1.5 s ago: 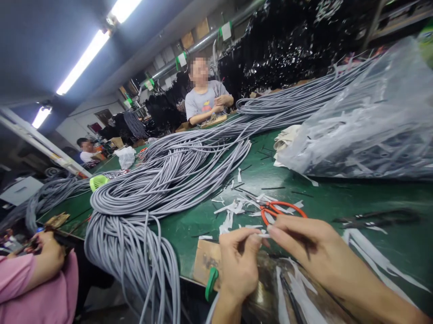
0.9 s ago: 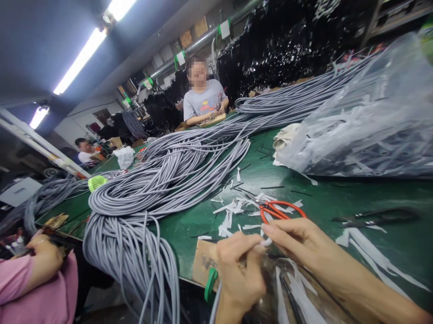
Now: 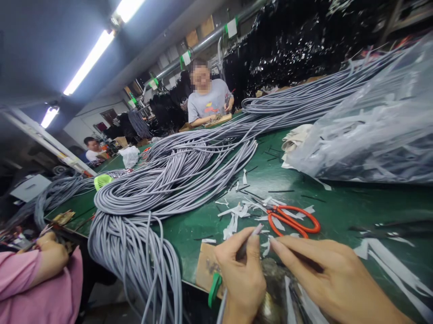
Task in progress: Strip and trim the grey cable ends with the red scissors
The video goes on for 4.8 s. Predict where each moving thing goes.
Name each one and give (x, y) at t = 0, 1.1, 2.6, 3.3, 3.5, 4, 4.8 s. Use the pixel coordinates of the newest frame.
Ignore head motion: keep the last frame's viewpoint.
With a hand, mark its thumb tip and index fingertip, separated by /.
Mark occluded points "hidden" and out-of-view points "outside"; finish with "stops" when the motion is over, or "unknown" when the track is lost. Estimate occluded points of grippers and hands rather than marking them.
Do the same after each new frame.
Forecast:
grey cable: (252, 238) (265, 238) (254, 234) (269, 240) (265, 242) (262, 237) (257, 240)
left hand: (252, 232)/(264, 228) (264, 234)/(269, 263) (254, 234)/(267, 229) (266, 241)/(282, 246) (264, 239)/(272, 235) (257, 234)/(271, 239) (256, 236)/(261, 261)
right hand: (274, 240)/(272, 263) (270, 229)/(263, 235) (266, 236)/(272, 260) (318, 191)/(308, 211) (277, 227)/(261, 228) (266, 227)/(278, 247) (265, 232)/(283, 258)

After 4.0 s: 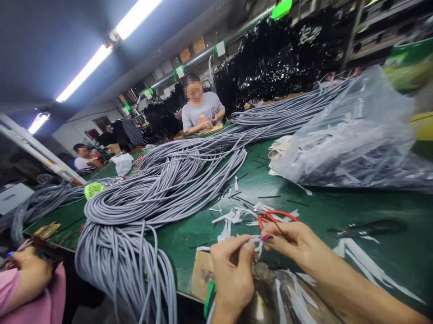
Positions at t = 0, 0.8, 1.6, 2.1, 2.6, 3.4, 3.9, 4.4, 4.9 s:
red-handled scissors: (271, 217) (271, 217) (271, 217) (271, 217) (271, 217) (269, 221) (286, 196) (268, 254) (277, 256)
grey cable: (253, 241) (248, 244) (244, 239) (244, 236) (247, 240) (230, 248) (234, 253) (232, 246) (241, 250)
left hand: (248, 238)/(261, 242) (247, 239)/(253, 264) (241, 237)/(256, 231) (246, 229)/(247, 237) (244, 238)/(239, 228) (238, 241)/(241, 252) (232, 242)/(248, 263) (233, 249)/(250, 273) (241, 250)/(268, 277)
right hand: (255, 230)/(267, 250) (255, 235)/(272, 260) (247, 224)/(260, 247) (258, 226)/(252, 237) (250, 230)/(259, 250) (282, 227)/(274, 226) (293, 200)/(279, 198) (258, 263)/(263, 258) (263, 258)/(280, 259)

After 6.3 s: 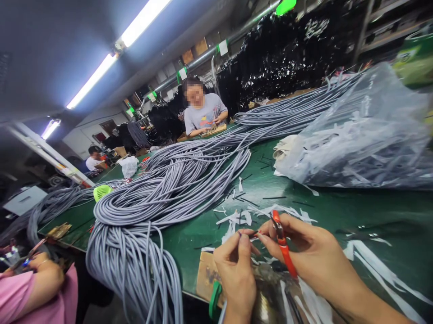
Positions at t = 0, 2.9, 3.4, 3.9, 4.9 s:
red-handled scissors: (282, 241) (293, 210) (305, 212) stops
grey cable: hidden (199, 207) (215, 224) (245, 258) (251, 232)
left hand: (248, 232)/(257, 234) (202, 197)/(202, 199) unknown
right hand: (253, 235)/(263, 238) (285, 207)/(291, 209) (278, 230)/(275, 243) (260, 251)/(258, 253) (260, 225)/(259, 237)

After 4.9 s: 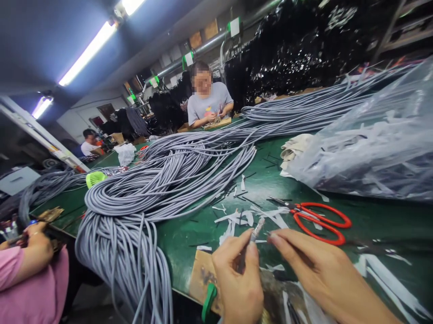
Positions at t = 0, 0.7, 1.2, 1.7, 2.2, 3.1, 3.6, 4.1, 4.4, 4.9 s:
grey cable: (254, 237) (258, 250) (250, 236) (259, 230) (247, 228) (255, 227) (258, 240) (262, 234) (274, 236) (275, 246)
left hand: (249, 240)/(256, 228) (257, 248)/(268, 245) (249, 235)/(263, 242) (260, 230)/(273, 244) (246, 228)/(263, 245) (263, 225)/(262, 239) (263, 236)/(271, 240) (261, 231)/(272, 246) (280, 234)/(281, 259) (292, 256)/(281, 273)
right hand: (268, 232)/(263, 243) (279, 251)/(262, 256) (281, 263)/(267, 269) (287, 236)/(270, 241) (271, 274)/(262, 288) (286, 234)/(272, 246) (290, 234)/(275, 246) unknown

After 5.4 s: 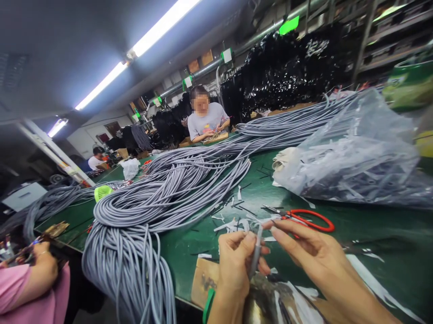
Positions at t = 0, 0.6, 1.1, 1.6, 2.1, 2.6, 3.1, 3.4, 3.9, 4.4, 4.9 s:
grey cable: (258, 245) (260, 249) (260, 255) (250, 245) (266, 243) (265, 237) (259, 247) (259, 249) (260, 240) (256, 241) (268, 249)
left hand: (259, 229)/(265, 244) (261, 227)/(266, 245) (253, 230)/(250, 228) (244, 235)/(236, 221) (274, 239)/(268, 257) (276, 235)/(277, 238) (261, 231)/(267, 247) (259, 228)/(258, 242) (261, 238)/(272, 242) (259, 234)/(271, 258) (266, 243)/(278, 249)
right hand: (271, 228)/(261, 226) (265, 242)/(246, 222) (256, 244)/(269, 258) (270, 220)/(271, 224) (262, 231)/(268, 237) (273, 222)/(260, 216) (267, 229)/(256, 225) (252, 251)/(253, 260) (275, 232)/(277, 235) (272, 227)/(277, 238) (265, 233)/(284, 263)

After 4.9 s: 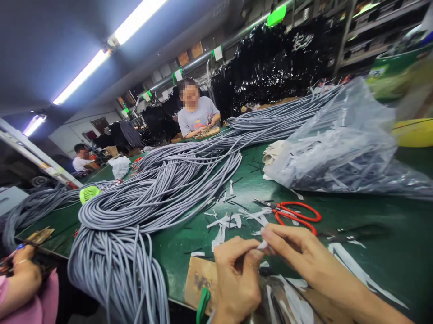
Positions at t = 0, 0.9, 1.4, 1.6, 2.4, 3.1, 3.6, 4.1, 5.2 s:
red-handled scissors: (290, 214) (290, 214) (290, 214) (290, 214) (290, 214) (290, 214) (290, 214) hidden (266, 232)
grey cable: (260, 247) (243, 233) (241, 232) (242, 233) (247, 235) (251, 243) (229, 228) (230, 233) (243, 242)
left hand: (258, 241)/(270, 245) (238, 233)/(241, 228) (243, 229)/(247, 228) (243, 230)/(245, 228) (246, 232)/(261, 242) (254, 244)/(262, 242) (233, 229)/(238, 223) (232, 230)/(243, 233) (251, 242)/(250, 234)
right hand: (257, 233)/(277, 260) (250, 241)/(260, 268) (253, 235)/(267, 261) (246, 239)/(261, 266) (277, 224)/(267, 222) (251, 234)/(272, 249) (244, 240)/(272, 259) unknown

